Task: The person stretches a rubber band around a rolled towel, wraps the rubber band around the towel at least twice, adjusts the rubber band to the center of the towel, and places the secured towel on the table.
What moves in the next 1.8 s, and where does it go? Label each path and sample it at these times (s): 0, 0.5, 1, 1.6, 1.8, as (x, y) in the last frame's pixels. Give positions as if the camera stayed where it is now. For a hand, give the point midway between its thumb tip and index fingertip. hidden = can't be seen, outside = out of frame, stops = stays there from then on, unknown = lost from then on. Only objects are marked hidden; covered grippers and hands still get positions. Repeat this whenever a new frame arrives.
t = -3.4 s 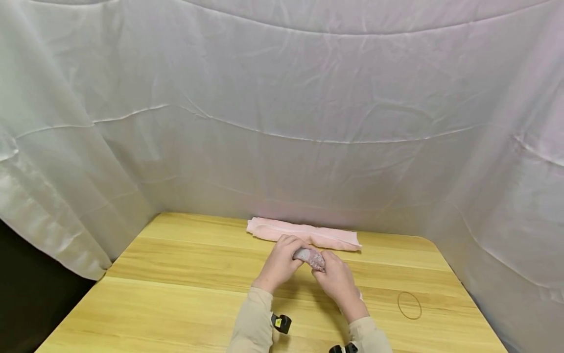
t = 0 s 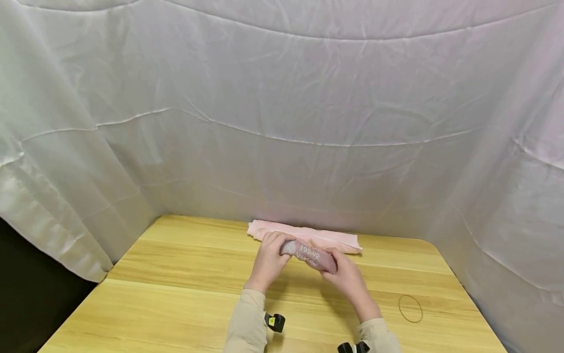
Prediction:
mauve patterned rolled towel: (311, 255) (311, 253) (310, 252) (305, 250) (300, 251)
left hand: (295, 245) (292, 246) (285, 246) (278, 244) (274, 245)
right hand: (324, 262) (332, 259) (336, 257) (333, 256) (329, 256)

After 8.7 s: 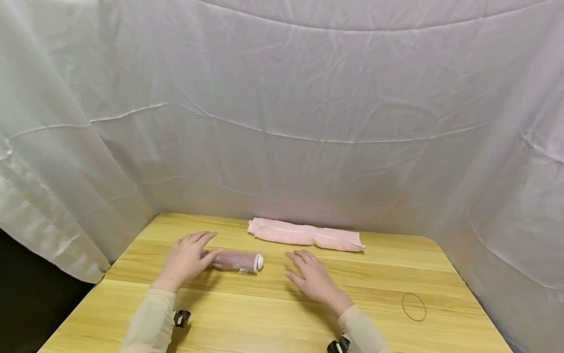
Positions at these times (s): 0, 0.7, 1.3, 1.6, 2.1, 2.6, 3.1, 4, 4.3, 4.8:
left hand: (221, 241) (245, 252) (260, 260) (268, 262) (282, 260) (295, 255) (305, 248) (320, 233) (322, 229) (321, 227)
right hand: (287, 261) (308, 266) (328, 268) (339, 269) (356, 270) (380, 270) (398, 272) (419, 280) (417, 287) (415, 293)

